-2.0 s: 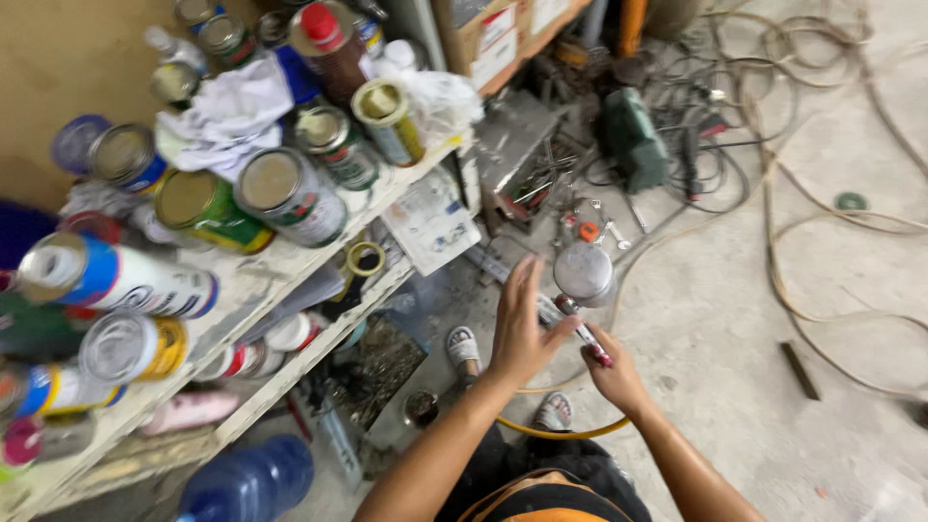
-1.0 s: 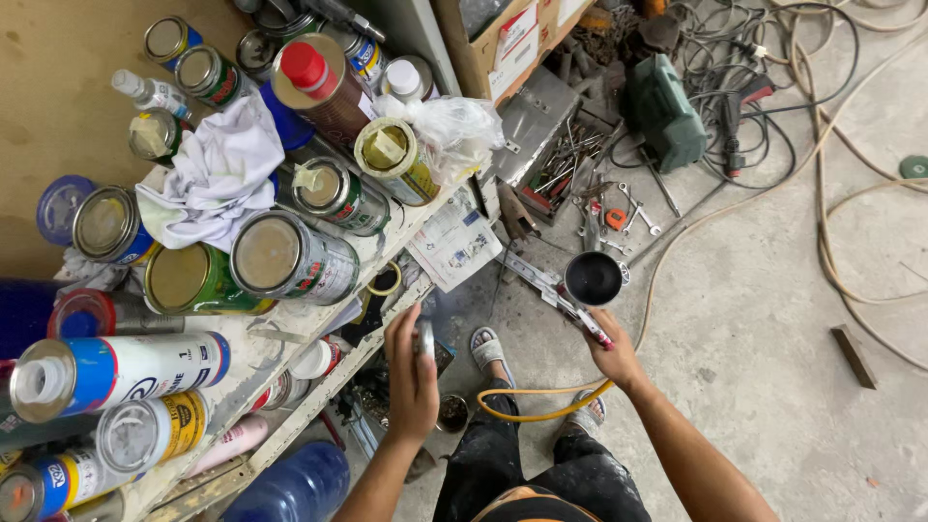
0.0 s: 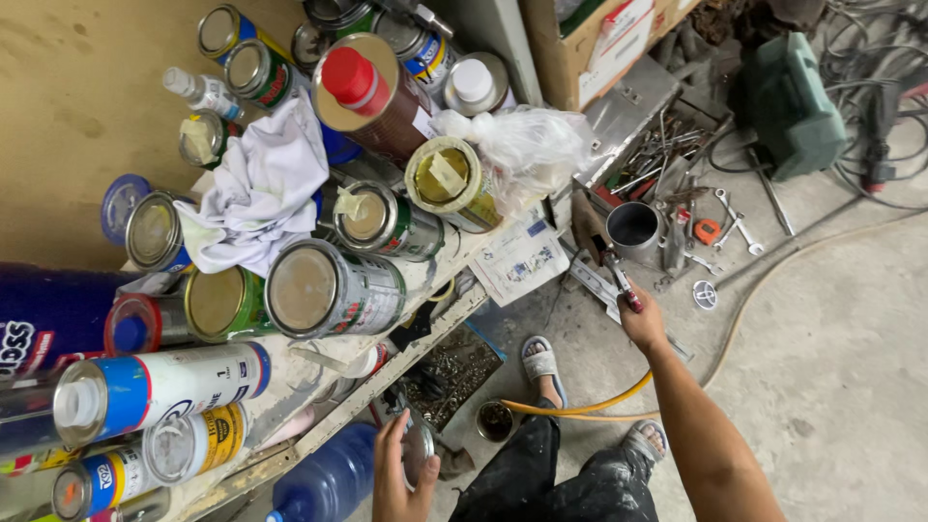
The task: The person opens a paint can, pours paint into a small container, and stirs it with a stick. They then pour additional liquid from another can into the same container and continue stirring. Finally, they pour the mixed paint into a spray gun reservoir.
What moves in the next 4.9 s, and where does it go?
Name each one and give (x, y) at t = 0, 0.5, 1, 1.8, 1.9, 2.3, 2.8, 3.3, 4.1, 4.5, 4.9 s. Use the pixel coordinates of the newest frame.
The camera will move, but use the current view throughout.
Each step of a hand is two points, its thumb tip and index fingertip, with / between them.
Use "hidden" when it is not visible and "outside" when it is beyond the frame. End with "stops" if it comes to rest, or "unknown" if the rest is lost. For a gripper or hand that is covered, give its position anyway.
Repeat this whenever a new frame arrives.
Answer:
metal spray gun with cup: (625, 246) (620, 223) (601, 254) stops
round silver spray gun cup lid: (416, 451) (400, 456) (291, 320) (325, 307) (311, 310) (274, 329) outside outside (282, 33) (326, 25) (313, 23)
silver paint can with green and white label: (335, 290) (335, 290) (335, 290) (338, 322) (323, 325) (281, 366) outside (172, 17) (280, 103) (319, 100) (303, 108)
white cloth rag: (261, 186) (261, 186) (261, 186) (261, 186) (261, 186) (261, 186) (304, 183) outside (178, 233) stops
small metal can of white paint: hidden hidden hidden hidden hidden hidden hidden (220, 276) (293, 253) (364, 209) (385, 284)
blue plastic can lid: hidden hidden hidden hidden hidden hidden outside outside (298, 215) (352, 177) (360, 236)
left hand: (433, 453)/(402, 412) (424, 463)/(384, 419) (310, 350)/(248, 302) (217, 435)/(174, 388) (213, 435)/(174, 388) (158, 365)/(134, 328) (269, 166)/(280, 139) outside (275, 209)/(271, 188) (386, 197)/(317, 154) (394, 275)/(332, 209)
right hand: (622, 298)/(623, 274) (602, 277)/(611, 262) (590, 353)/(622, 315) (298, 384)/(247, 283) (287, 386)/(234, 285) (218, 445)/(138, 289) (63, 48)/outside (122, 62)/outside (245, 136)/outside (272, 106)/(307, 43) (283, 84)/outside

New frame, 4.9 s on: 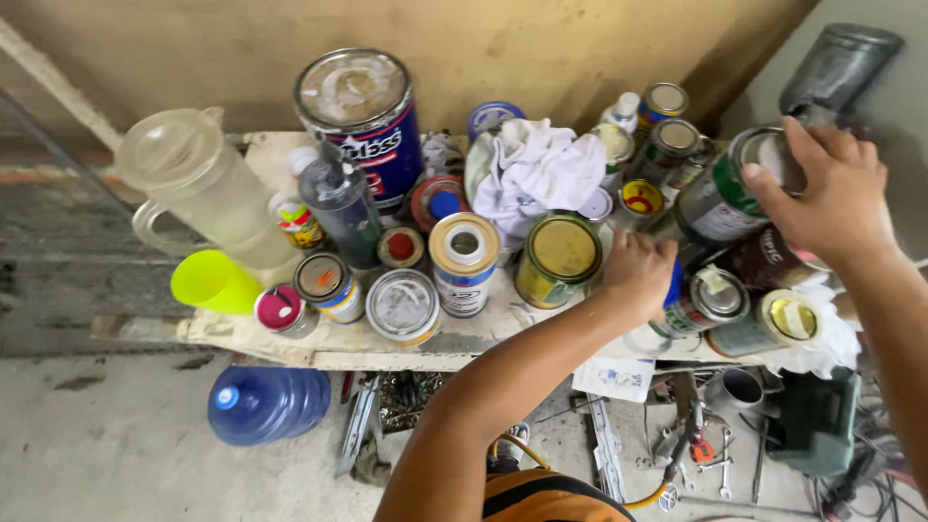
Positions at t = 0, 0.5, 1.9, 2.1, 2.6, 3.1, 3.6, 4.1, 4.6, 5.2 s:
round silver spray gun cup lid: (776, 160) (577, 241) (566, 243) stops
silver paint can with green and white label: (729, 193) (749, 186) stops
small metal can of white paint: (644, 319) (643, 331) (640, 309) (640, 308) (637, 300) stops
blue plastic can lid: (668, 281) (662, 320) (645, 285) (667, 275) (609, 310) (504, 324) stops
blue and white urethane thinner can: (464, 264) (464, 264) (464, 264) (464, 264) (464, 264) (464, 264) (460, 260) (525, 251) (704, 407) (736, 411)
left hand: (653, 318)/(657, 249) (674, 317)/(671, 266) (654, 322)/(654, 315) (665, 289)/(654, 280) (584, 311)/(577, 317) (462, 336)/(468, 336) (470, 355)/(468, 336) (477, 355)/(471, 333) (474, 353)/(478, 351) (475, 360)/(482, 373)
right hand: (758, 181)/(799, 139) (571, 269)/(579, 219) (616, 343)/(669, 319) (612, 338)/(671, 317) (621, 453)/(617, 437) (606, 459)/(610, 438) (438, 292)/(494, 224) (495, 296)/(548, 203) (670, 382)/(710, 328) (675, 364)/(715, 345)

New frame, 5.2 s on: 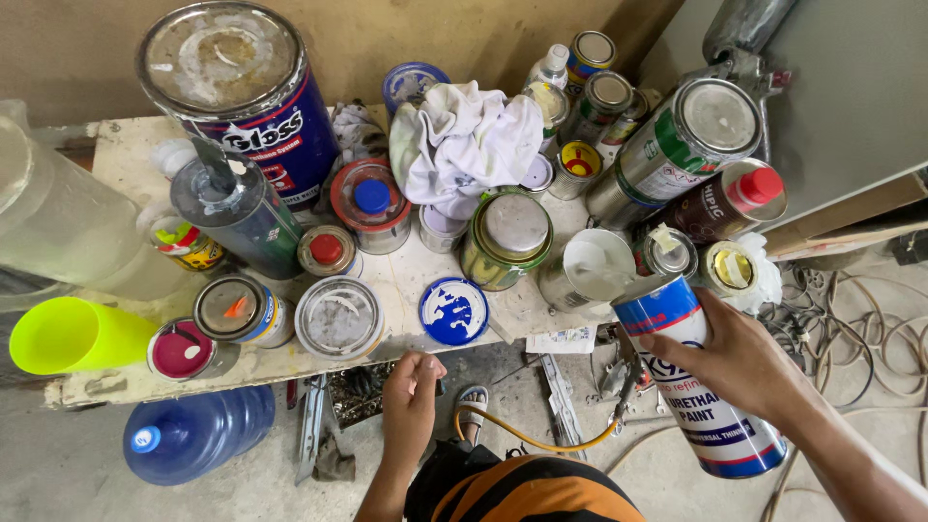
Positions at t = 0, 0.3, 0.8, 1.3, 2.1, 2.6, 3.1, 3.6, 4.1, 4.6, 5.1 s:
blue and white urethane thinner can: (700, 377) (702, 378) (704, 375) (703, 374) (700, 368) (655, 315) (406, 241) (394, 242) (399, 257) stops
metal stirring spatula with black handle: (212, 162) (212, 162) (212, 162) (212, 162) (212, 162) (212, 162) (212, 162) (212, 162) (202, 120) (190, 115) (193, 100)
left hand: (431, 363)/(440, 373) (434, 362)/(443, 371) (437, 362)/(446, 371) (439, 361)/(448, 370) (445, 367)/(451, 378) (433, 377)/(442, 387) (324, 402)/(352, 411) (252, 267)/(220, 243) (235, 135)/(189, 84) (21, 237)/outside (194, 367)/(217, 354)
right hand: (641, 340)/(671, 311) (638, 340)/(674, 312) (639, 338)/(675, 306) (638, 338)/(675, 308) (635, 332)/(670, 302) (630, 330)/(677, 262) (388, 290)/(416, 211) (369, 289)/(397, 197) (273, 164)/(272, 101) (201, 75)/(241, 80) (210, 29)/(247, 47)

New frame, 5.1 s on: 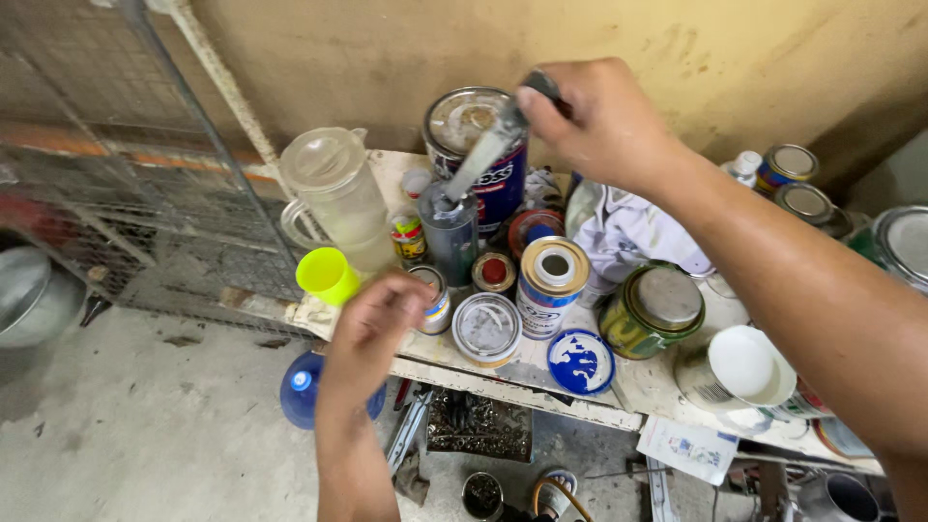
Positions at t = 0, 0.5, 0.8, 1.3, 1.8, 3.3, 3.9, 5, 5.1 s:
white cloth rag: (635, 236) (635, 236) (675, 219) (672, 181) (712, 146) (641, 202) stops
small metal can of white paint: (734, 370) (734, 370) (734, 370) (734, 370) (734, 370) (734, 370) (734, 370) (748, 381) (748, 384)
metal stirring spatula with black handle: (494, 141) (621, 170) (809, 164) (741, 163) (729, 89) outside (846, 375) (790, 366) (802, 356)
left hand: (424, 302)/(435, 301) (583, 279)/(581, 279) (641, 236)/(582, 177) (677, 134)/(676, 130) (727, 130)/(728, 137) (755, 474)/(766, 428) (727, 445)/(742, 394) (719, 434)/(731, 390) (718, 436)/(731, 390)
right hand: (526, 104)/(538, 117) (701, 197)/(687, 195) (818, 238)/(810, 235) (747, 238)/(736, 247) (706, 187)/(694, 203) outside (880, 389)/(864, 366) (794, 370)/(782, 355) (814, 358)/(803, 344)

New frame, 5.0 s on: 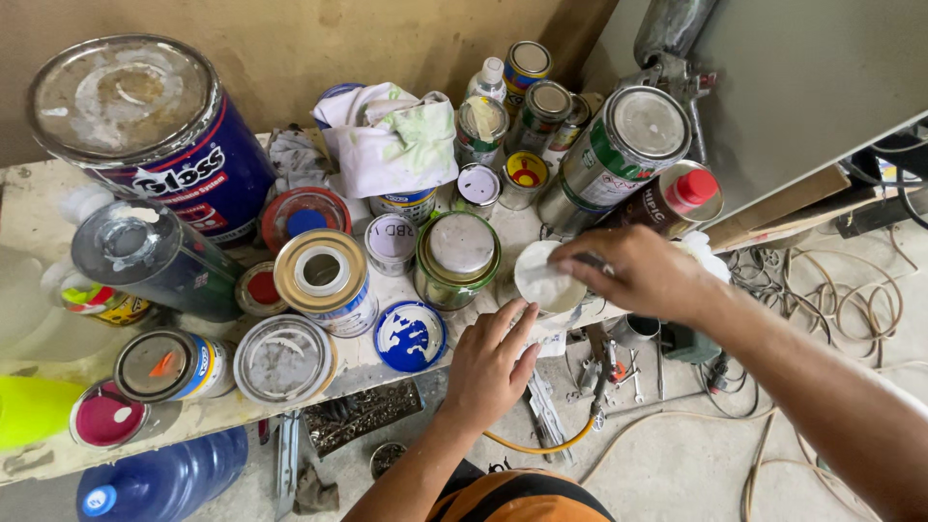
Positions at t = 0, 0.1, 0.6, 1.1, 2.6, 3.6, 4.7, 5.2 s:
metal stirring spatula with black handle: (566, 267) (571, 253) (575, 250) (580, 251) (586, 253) (593, 269) (565, 281) (566, 270)
right hand: (568, 271)/(557, 259) (579, 253)/(568, 241) (585, 250)/(572, 237) (592, 245)/(583, 236) (588, 253)/(581, 242) (591, 264)/(587, 255) (560, 282)/(552, 272) (565, 269)/(555, 259)

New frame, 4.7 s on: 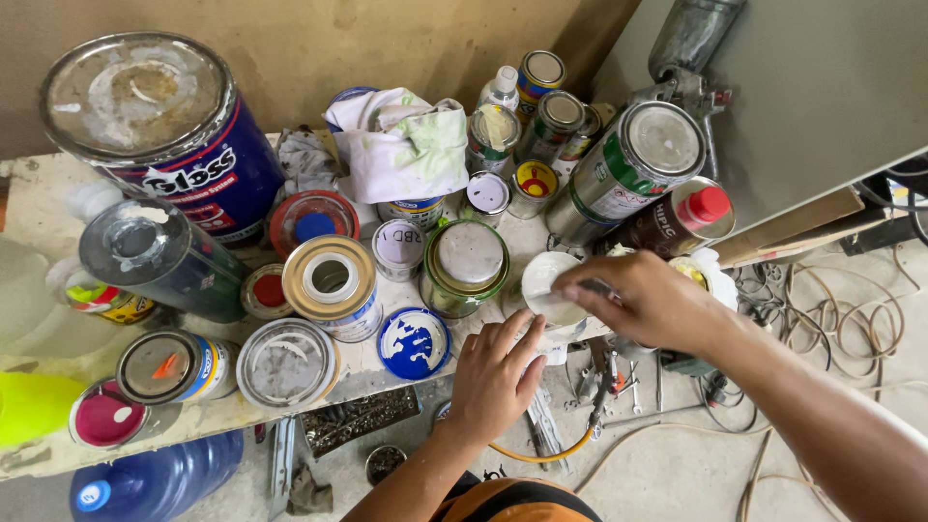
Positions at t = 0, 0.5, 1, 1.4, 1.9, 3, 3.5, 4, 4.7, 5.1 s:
metal stirring spatula with black handle: (576, 293) (577, 281) (586, 257) (583, 267) (591, 255) (587, 309) (579, 305) (578, 287) (597, 286) (605, 267)
right hand: (572, 294)/(563, 283) (576, 281)/(566, 270) (589, 257)/(582, 250) (581, 268)/(569, 256) (594, 254)/(586, 249) (591, 307)/(578, 291) (583, 309)/(573, 296) (575, 290)/(562, 280) (597, 285)/(586, 273) (612, 260)/(602, 252)

